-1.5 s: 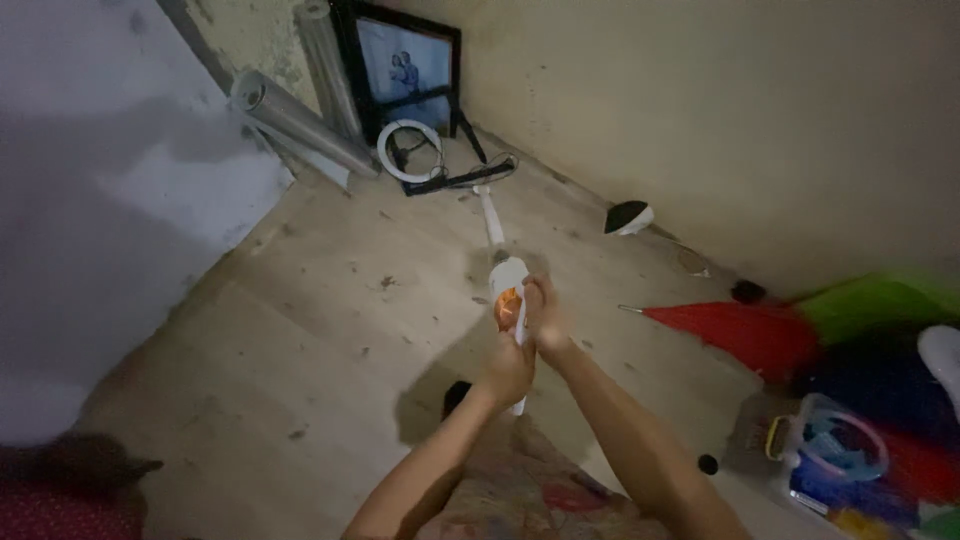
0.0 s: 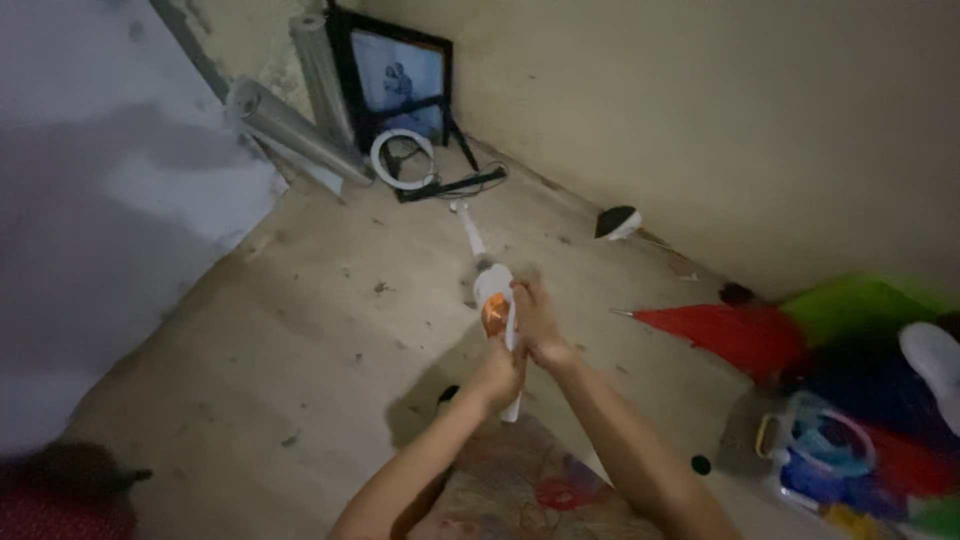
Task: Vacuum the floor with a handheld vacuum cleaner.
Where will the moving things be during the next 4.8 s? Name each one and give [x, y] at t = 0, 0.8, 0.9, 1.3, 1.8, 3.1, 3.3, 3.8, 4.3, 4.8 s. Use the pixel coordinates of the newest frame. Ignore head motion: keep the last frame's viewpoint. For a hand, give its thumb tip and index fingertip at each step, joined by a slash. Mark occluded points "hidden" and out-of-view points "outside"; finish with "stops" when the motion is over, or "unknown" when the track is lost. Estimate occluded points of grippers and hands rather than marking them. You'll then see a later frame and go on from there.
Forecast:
white and copper handheld vacuum cleaner: [494, 294] [503, 321] [499, 318] [476, 297] [462, 349] [537, 413] [530, 440] [605, 414] [661, 414] [684, 454]
left hand: [528, 333]/[525, 340] [514, 375]/[502, 368] [514, 367]/[507, 353] [485, 348]/[483, 345] [450, 381]/[452, 393] [522, 440]/[511, 431] [512, 446]/[494, 451] [590, 440]/[576, 439] [656, 438]/[628, 443] [684, 484]/[650, 468]
right hand: [504, 308]/[508, 285] [520, 323]/[516, 316] [516, 319]/[513, 312] [494, 294]/[490, 291] [470, 361]/[492, 326] [556, 401]/[542, 404] [553, 412]/[540, 415] [617, 410]/[604, 414] [629, 398]/[636, 393] [696, 437]/[672, 433]

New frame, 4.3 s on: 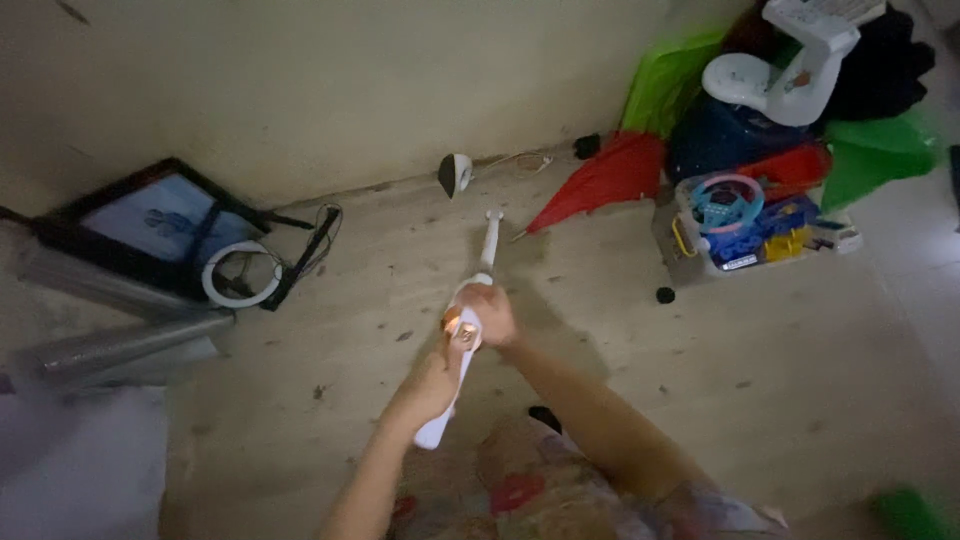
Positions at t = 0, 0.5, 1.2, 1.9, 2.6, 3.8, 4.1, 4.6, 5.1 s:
white and copper handheld vacuum cleaner: [470, 312] [507, 324] [507, 353] [493, 332] [541, 314] [598, 326] [627, 307] [645, 284] [594, 340]
red folded umbrella: [605, 179] [605, 179] [649, 187] [630, 192] [607, 168] stops
left hand: [461, 335]/[464, 352] [503, 349]/[496, 355] [499, 374]/[483, 389] [484, 353]/[478, 365] [537, 332]/[528, 316] [566, 354]/[555, 359] [605, 332]/[587, 344] [622, 308]/[603, 317] [544, 380]/[525, 392]
right hand: [444, 320]/[450, 312] [510, 305]/[496, 317] [513, 331]/[497, 344] [490, 304]/[482, 317] [539, 294]/[531, 300] [586, 322]/[572, 333] [625, 303]/[608, 310] [641, 277]/[625, 285] [580, 348]/[567, 356]

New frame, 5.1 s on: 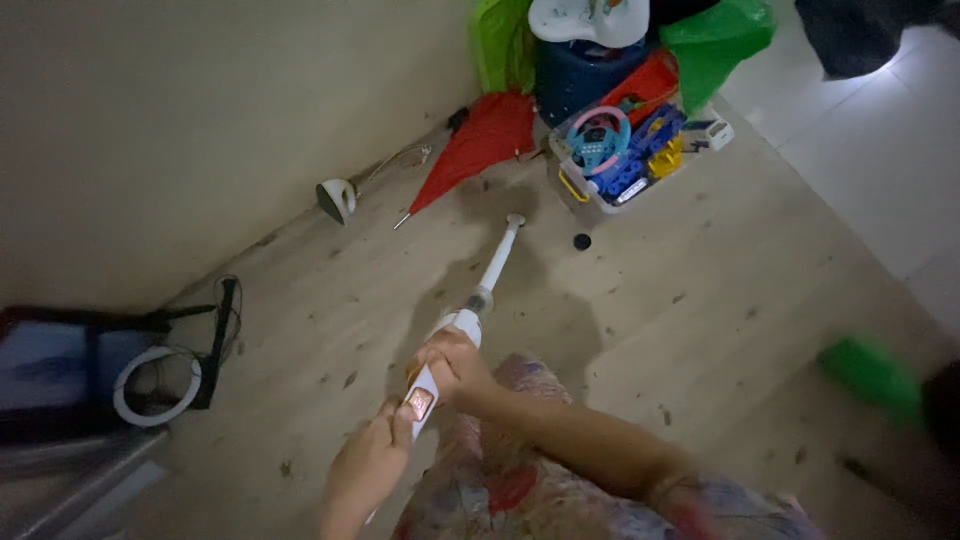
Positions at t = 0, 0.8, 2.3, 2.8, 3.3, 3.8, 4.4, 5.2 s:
white and copper handheld vacuum cleaner: [449, 345] [458, 332] [473, 337] [442, 336] [420, 338] [413, 358] [357, 454] [256, 442]
left hand: [406, 406]/[402, 421] [408, 378]/[404, 394] [438, 384]/[432, 407] [403, 382]/[399, 395] [401, 384]/[402, 402] [390, 412]/[392, 418] [341, 513]/[345, 521] [209, 495]/[229, 509]
right hand: [431, 360]/[425, 372] [438, 336]/[427, 350] [464, 339]/[457, 352] [383, 333]/[377, 348] [420, 334]/[406, 352] [411, 356]/[404, 366] [347, 452]/[353, 455] [247, 431]/[258, 433]

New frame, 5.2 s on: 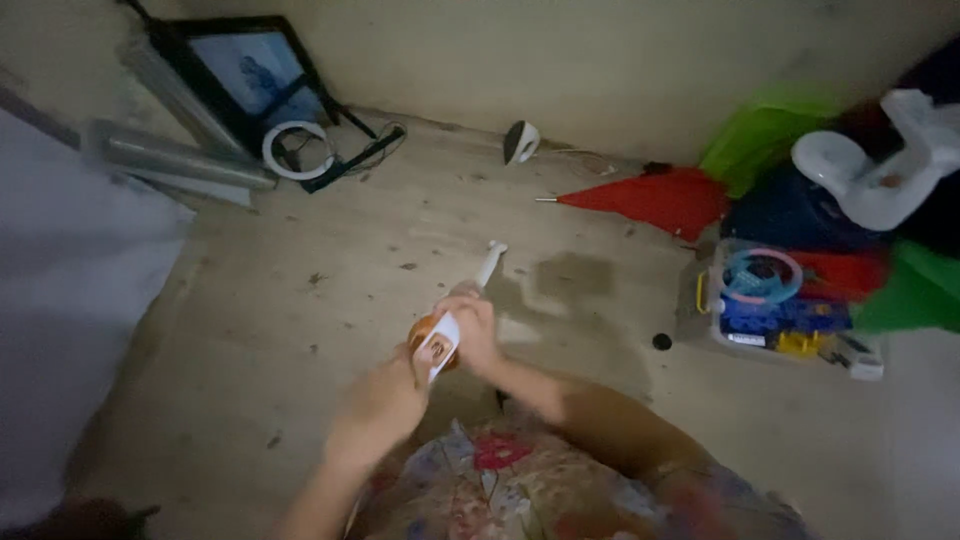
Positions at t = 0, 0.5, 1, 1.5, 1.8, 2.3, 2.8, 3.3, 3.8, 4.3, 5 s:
white and copper handheld vacuum cleaner: [449, 327] [453, 281] [423, 330] [412, 287] [395, 317] [405, 273] [381, 302] [379, 278] [331, 366] [301, 339] [293, 375]
left hand: [423, 347]/[410, 362] [451, 313]/[433, 308] [412, 368]/[396, 355] [411, 316]/[400, 319] [389, 346]/[371, 339] [403, 299]/[408, 298] [403, 371]/[358, 315] [398, 350]/[366, 295] [337, 465]/[297, 388] [306, 419]/[269, 361] [299, 463]/[259, 395]
right hand: [436, 308]/[434, 314] [459, 272]/[451, 284] [423, 319]/[419, 333] [411, 280]/[410, 293] [393, 306]/[389, 316] [400, 261]/[396, 274] [374, 290]/[377, 307] [380, 270]/[380, 285] [332, 355]/[336, 372] [292, 330]/[297, 341] [300, 355]/[305, 368]

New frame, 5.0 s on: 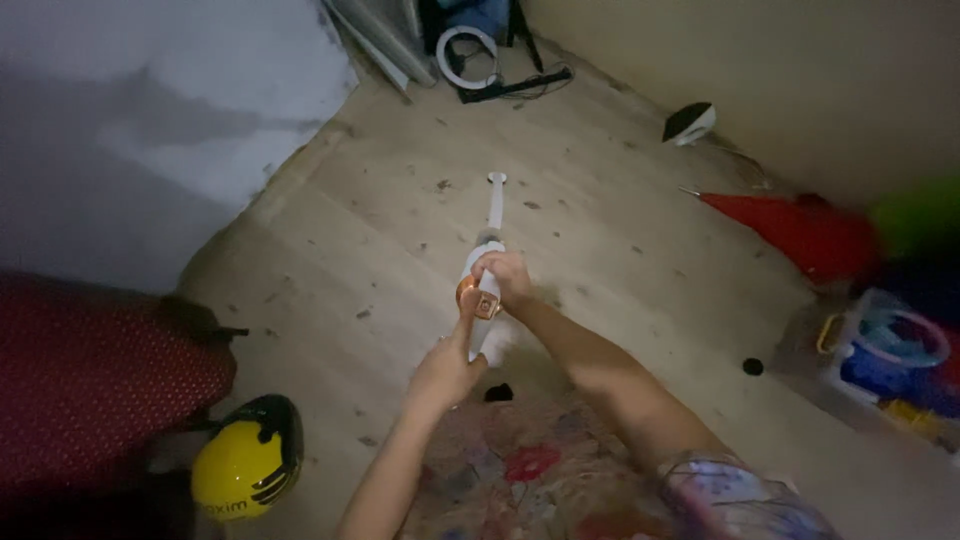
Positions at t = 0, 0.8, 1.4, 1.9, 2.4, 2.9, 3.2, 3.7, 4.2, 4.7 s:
white and copper handheld vacuum cleaner: [485, 279] [531, 306] [588, 349] [660, 449] [700, 423] [759, 500] [768, 510] outside outside outside
small black round cap: [753, 366] [753, 366] [753, 366] [753, 366] [753, 366] [753, 366] [753, 366] [753, 366] [753, 366] outside
left hand: [480, 363]/[466, 288] [510, 391]/[512, 310] [556, 432]/[573, 349] outside/[659, 446] [666, 508]/[704, 435] outside/[761, 503] outside/[775, 516] outside outside outside
right hand: [488, 261]/[481, 275] [534, 283]/[520, 293] [595, 315]/[576, 324] [662, 404]/[642, 413] [697, 384]/[674, 386] [760, 466]/[740, 459] [773, 467]/[745, 465] [824, 519]/[795, 515] outside outside

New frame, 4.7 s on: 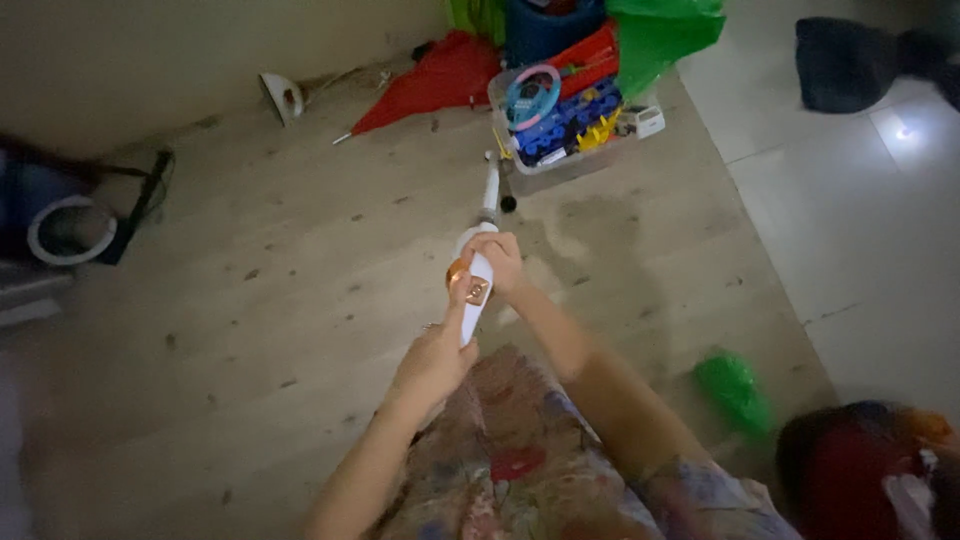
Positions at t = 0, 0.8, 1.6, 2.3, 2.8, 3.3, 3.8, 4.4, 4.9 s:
white and copper handheld vacuum cleaner: [477, 270] [476, 295] [482, 289] [454, 357] [462, 306] [457, 285] [436, 181] [382, 136] [370, 131]
small black round cap: [509, 202] [513, 195] [512, 218] [512, 218] [555, 210] [557, 188] stops
left hand: [471, 348]/[460, 274] [463, 373]/[458, 294] [478, 367]/[468, 298] [427, 453]/[428, 347] [453, 385]/[435, 308] [457, 360]/[435, 292] [435, 248]/[412, 183] [376, 192]/[357, 135] [373, 169]/[334, 115]
right hand: [479, 247]/[471, 266] [481, 264]/[472, 279] [484, 268]/[475, 281] [466, 319]/[449, 333] [465, 283]/[453, 295] [459, 267]/[451, 279] [438, 172]/[433, 186] [387, 124]/[380, 143] [379, 123]/[373, 130]

